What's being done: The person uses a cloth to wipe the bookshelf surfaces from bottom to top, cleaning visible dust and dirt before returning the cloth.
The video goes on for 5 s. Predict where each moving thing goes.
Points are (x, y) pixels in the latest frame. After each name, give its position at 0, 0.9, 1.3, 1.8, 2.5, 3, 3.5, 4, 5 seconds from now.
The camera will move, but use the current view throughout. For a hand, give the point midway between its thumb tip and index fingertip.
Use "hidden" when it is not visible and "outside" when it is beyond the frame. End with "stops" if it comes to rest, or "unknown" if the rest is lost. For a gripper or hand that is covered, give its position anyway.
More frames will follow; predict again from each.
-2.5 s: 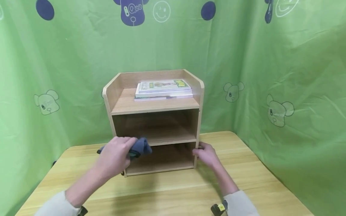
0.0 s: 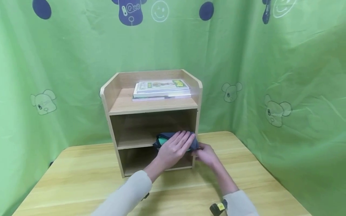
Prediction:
blue and green cloth: (176, 142) (169, 143) (146, 147) (125, 150) (157, 146) (177, 144) (163, 147) (134, 150) (130, 172)
left hand: (197, 138) (189, 139) (166, 143) (141, 146) (175, 142) (197, 139) (182, 143) (151, 145) (150, 166)

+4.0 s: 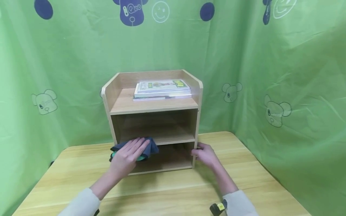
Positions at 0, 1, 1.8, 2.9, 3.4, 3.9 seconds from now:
blue and green cloth: (135, 149) (131, 172) (126, 179) hidden (125, 176) (166, 170)
left hand: (151, 145) (150, 166) (145, 178) unknown

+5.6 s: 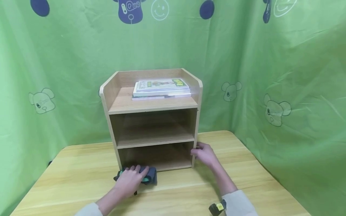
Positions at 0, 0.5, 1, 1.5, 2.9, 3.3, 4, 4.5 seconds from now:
blue and green cloth: (137, 176) (155, 173) (179, 171) (163, 172) (167, 177) (168, 177) (164, 177) (163, 179)
left hand: (154, 170) (171, 169) (194, 166) (179, 169) (179, 175) (183, 174) (184, 176) (175, 155)

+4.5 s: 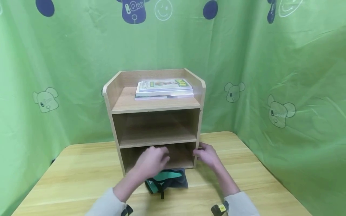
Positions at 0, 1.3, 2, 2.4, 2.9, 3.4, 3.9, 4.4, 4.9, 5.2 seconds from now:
blue and green cloth: (167, 179) (167, 179) (167, 179) (167, 179) (167, 179) (167, 179) (160, 180) (163, 178) (169, 167) (179, 138)
left hand: (177, 155) (130, 132) (133, 140) stops
right hand: (203, 147) (202, 147) (202, 147) (202, 147) (199, 161) (170, 171) (173, 176) (176, 175) (181, 162) (189, 135)

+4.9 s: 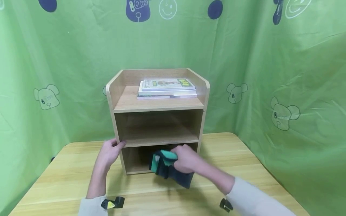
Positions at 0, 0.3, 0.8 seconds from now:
blue and green cloth: (171, 167) (182, 139) (214, 64)
right hand: (183, 163) (192, 136) (222, 72)

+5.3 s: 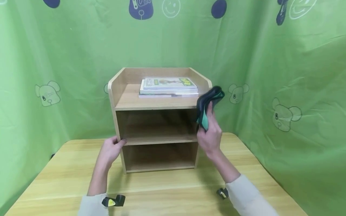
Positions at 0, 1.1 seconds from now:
blue and green cloth: (207, 107) (197, 76)
right hand: (215, 113) (204, 81)

